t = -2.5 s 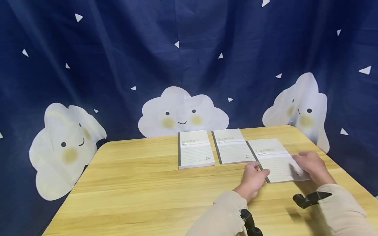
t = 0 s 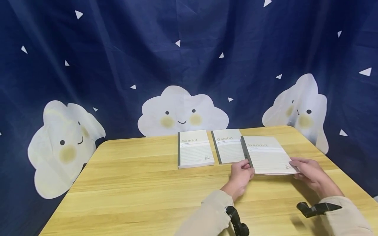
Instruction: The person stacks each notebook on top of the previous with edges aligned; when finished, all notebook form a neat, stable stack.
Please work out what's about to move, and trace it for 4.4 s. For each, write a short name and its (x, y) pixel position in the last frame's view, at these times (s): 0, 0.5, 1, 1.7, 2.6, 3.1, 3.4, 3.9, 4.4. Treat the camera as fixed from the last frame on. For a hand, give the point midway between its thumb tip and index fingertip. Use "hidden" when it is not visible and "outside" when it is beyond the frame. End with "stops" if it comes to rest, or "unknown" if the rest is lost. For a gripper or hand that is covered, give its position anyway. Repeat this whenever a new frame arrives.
white Gambit notebook with dark spine: (269, 155) (255, 149) (241, 147) (216, 144) (198, 142) (195, 145) stops
left hand: (253, 166) (238, 161) (223, 159) (198, 158) (180, 156) (178, 157) (178, 158) (178, 159) (179, 161)
right hand: (289, 162) (276, 156) (258, 155) (234, 151) (214, 148) (212, 151) (212, 153) stops

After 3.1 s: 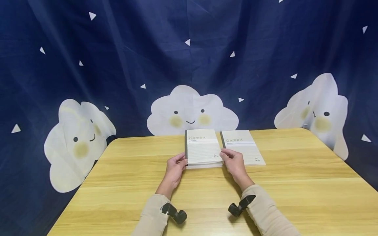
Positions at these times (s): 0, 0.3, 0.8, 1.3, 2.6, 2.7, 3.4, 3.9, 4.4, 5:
left hand: (186, 157) (185, 158) (185, 159) (186, 162) (187, 153) (190, 151) (220, 148) (236, 154) (238, 155) (235, 152)
right hand: (220, 153) (220, 154) (220, 155) (220, 156) (238, 148) (240, 147) (255, 145) (260, 148) (262, 152) (265, 153)

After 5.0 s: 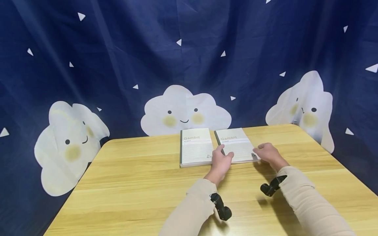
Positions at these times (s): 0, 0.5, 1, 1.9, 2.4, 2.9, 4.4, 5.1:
white Gambit notebook with dark spine: (236, 144) (236, 144) (235, 142) (232, 140) (218, 136) (201, 139) (197, 144) (196, 145)
left hand: (228, 149) (223, 150) (222, 149) (216, 150) (200, 148) (182, 154) (179, 160) (179, 159)
right hand: (257, 149) (256, 151) (253, 151) (251, 148) (236, 146) (216, 148) (213, 154) (213, 154)

